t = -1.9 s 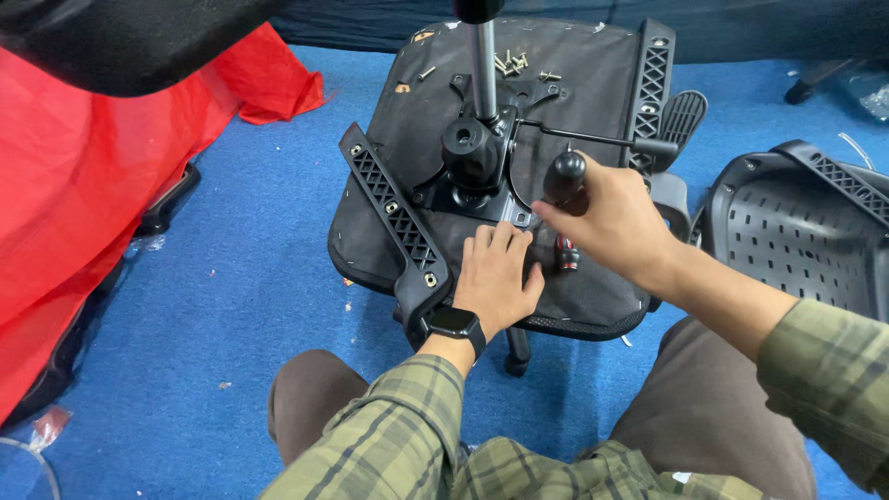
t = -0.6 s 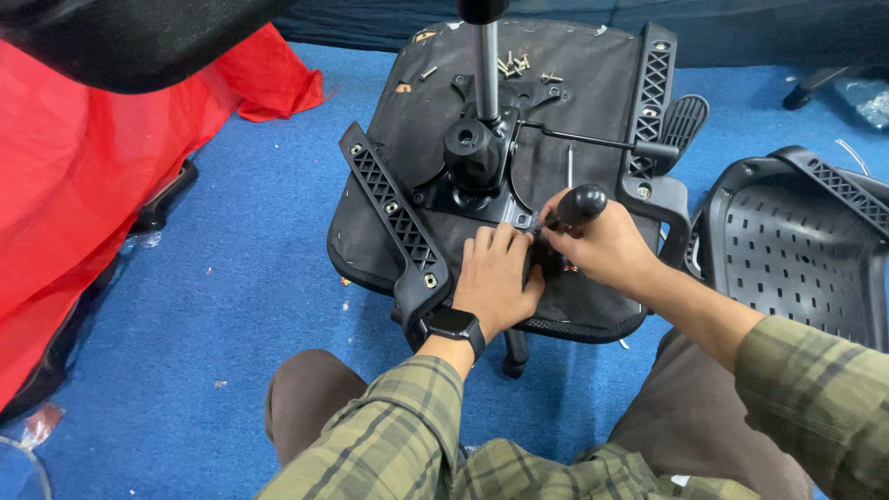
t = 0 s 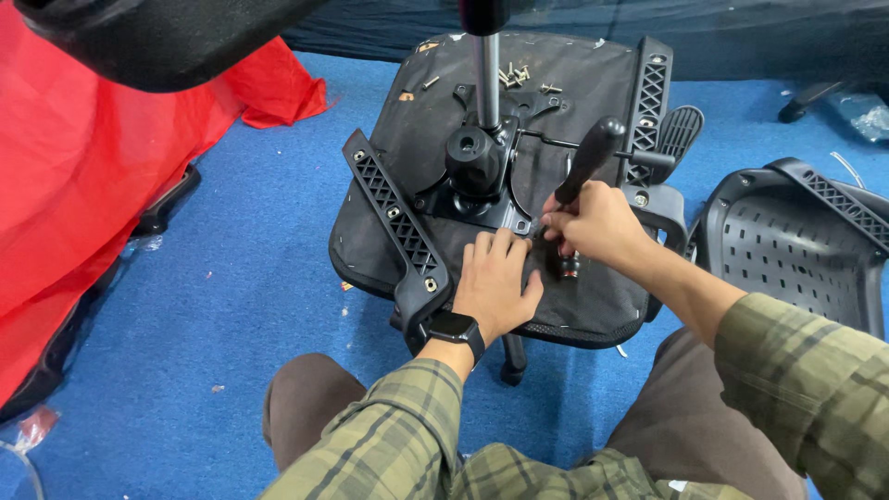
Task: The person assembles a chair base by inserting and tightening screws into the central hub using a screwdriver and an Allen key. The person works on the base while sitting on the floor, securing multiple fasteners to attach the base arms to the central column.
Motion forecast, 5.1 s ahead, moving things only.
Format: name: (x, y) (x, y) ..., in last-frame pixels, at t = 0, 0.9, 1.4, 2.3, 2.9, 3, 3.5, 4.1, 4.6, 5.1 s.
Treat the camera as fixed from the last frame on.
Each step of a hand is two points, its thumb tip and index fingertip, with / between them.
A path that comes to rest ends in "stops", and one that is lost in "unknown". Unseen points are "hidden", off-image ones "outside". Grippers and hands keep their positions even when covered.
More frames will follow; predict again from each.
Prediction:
black-handled screwdriver: (575, 181) (578, 162) (568, 182) (601, 167) (564, 170) (557, 181) (568, 222) (575, 213) (566, 223) (563, 218)
left hand: (537, 277)/(529, 247) (537, 277)/(529, 247) (537, 278)/(529, 248) (537, 276)/(527, 247) (536, 277)/(526, 246) (536, 276)/(528, 244) (535, 278)/(529, 248) (538, 276)/(530, 249) (535, 265)/(527, 251) (533, 262)/(536, 230)
right hand: (550, 220)/(550, 218) (553, 203)/(551, 202) (546, 221)/(547, 212) (562, 204)/(563, 201) (547, 218)/(547, 214) (542, 223)/(542, 215) (545, 241)/(546, 232) stops

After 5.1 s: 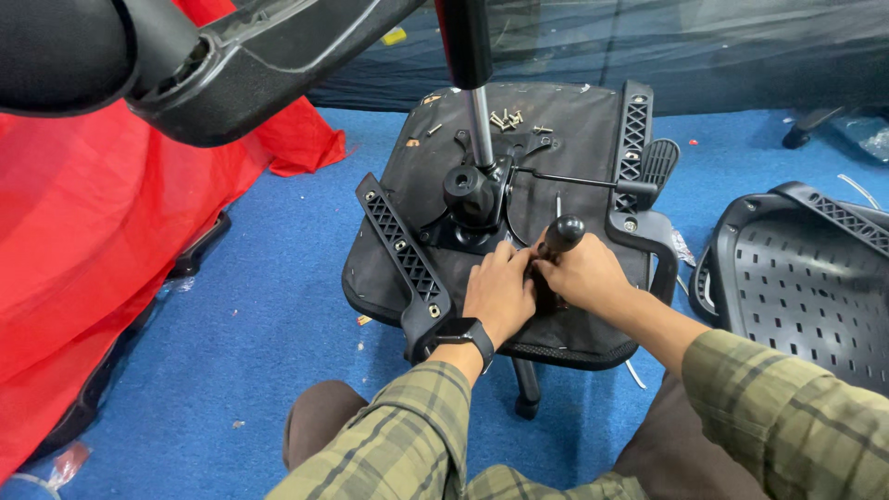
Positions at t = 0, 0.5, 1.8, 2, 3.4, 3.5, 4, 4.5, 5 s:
black-handled screwdriver: (556, 242) (554, 234) (543, 267) (538, 257) (544, 264) (552, 253) (599, 199) (582, 192) (553, 179)
right hand: (538, 262)/(539, 252) (540, 263)/(538, 258) (537, 269)/(539, 260) (529, 259)/(538, 260) (537, 263)/(539, 257) (534, 264)/(540, 256) (548, 240)/(556, 238) (541, 241)/(552, 240) (535, 242)/(542, 235)

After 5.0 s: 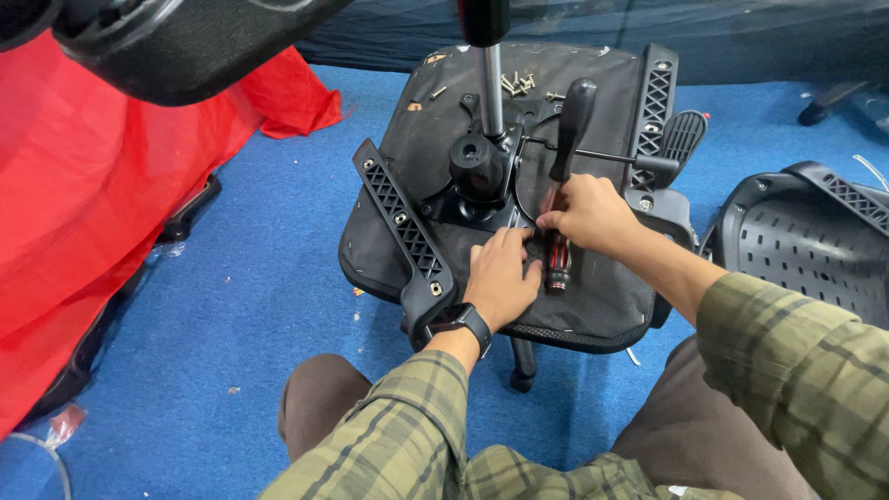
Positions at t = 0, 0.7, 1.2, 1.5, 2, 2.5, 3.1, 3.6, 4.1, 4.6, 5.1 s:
black-handled screwdriver: (564, 156) (557, 172) (554, 245) (549, 241) (578, 163) (567, 171) (544, 230) (544, 243) (580, 231) (602, 186) (576, 165)
right hand: (542, 223)/(549, 216) (540, 231)/(546, 225) (540, 246)/(545, 239) (540, 245)/(543, 238) (548, 226)/(550, 222) (543, 232)/(547, 226) (538, 241)/(548, 230) (535, 244)/(546, 242) (540, 240)/(546, 236) (553, 223)/(555, 225) (545, 220)/(549, 219)

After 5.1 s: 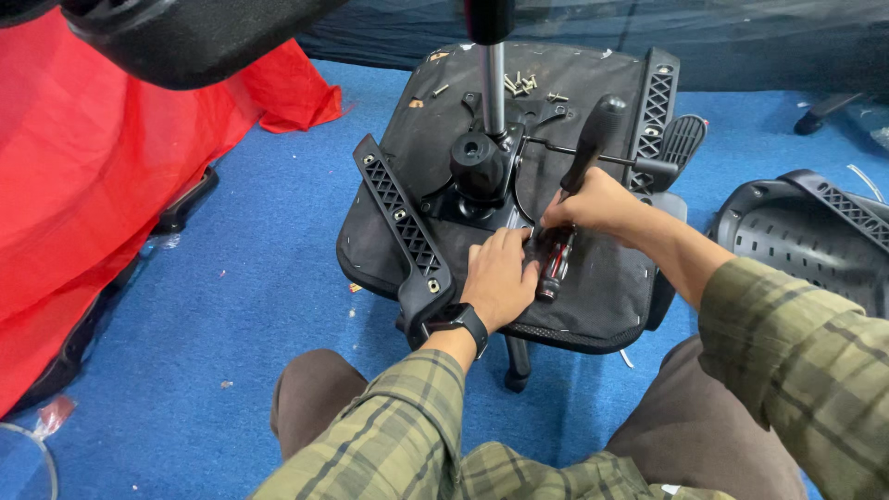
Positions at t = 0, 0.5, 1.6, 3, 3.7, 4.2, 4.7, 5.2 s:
black-handled screwdriver: (579, 167) (576, 189) (570, 249) (600, 93) (591, 110) (570, 104) stops
small metal Allen key: hidden hidden hidden hidden hidden (581, 93) (543, 228) (544, 231)
left hand: (535, 265)/(529, 233) (536, 265)/(531, 231) (536, 265)/(531, 230) (571, 281)/(548, 255) (569, 286)/(548, 253) (568, 284)/(549, 250) (539, 257)/(531, 239) (541, 262)/(529, 235)
right hand: (547, 221)/(551, 220) (546, 232)/(549, 226) (541, 249)/(550, 236) (604, 117)/(622, 90) (547, 102)/(565, 93) (584, 85)/(586, 73) (554, 220)/(549, 221) (547, 224)/(546, 229)

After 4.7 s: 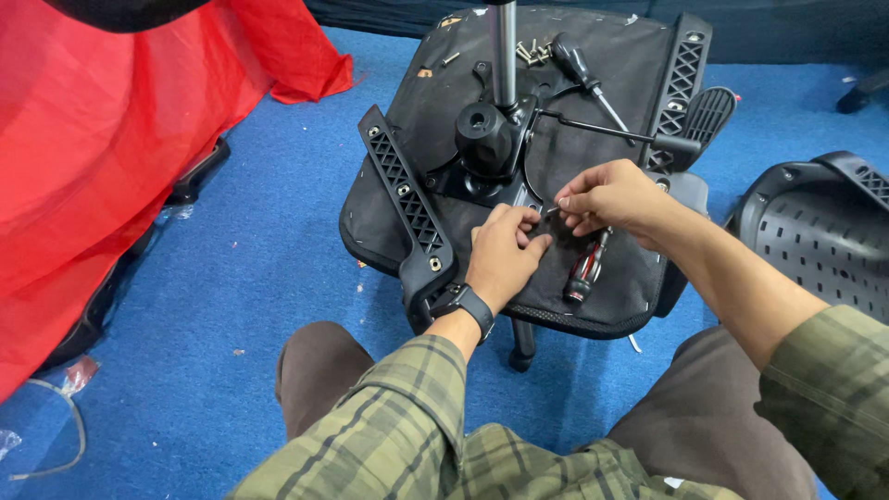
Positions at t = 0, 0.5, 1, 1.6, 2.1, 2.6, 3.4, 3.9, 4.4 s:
right hand: (564, 201)/(559, 204) (557, 206)/(556, 212) (561, 212)/(557, 209) (552, 219)/(550, 213) (564, 201)/(562, 206) (557, 209)/(558, 210) (549, 211)/(551, 199) (548, 222)/(564, 208) (545, 214)/(553, 191)

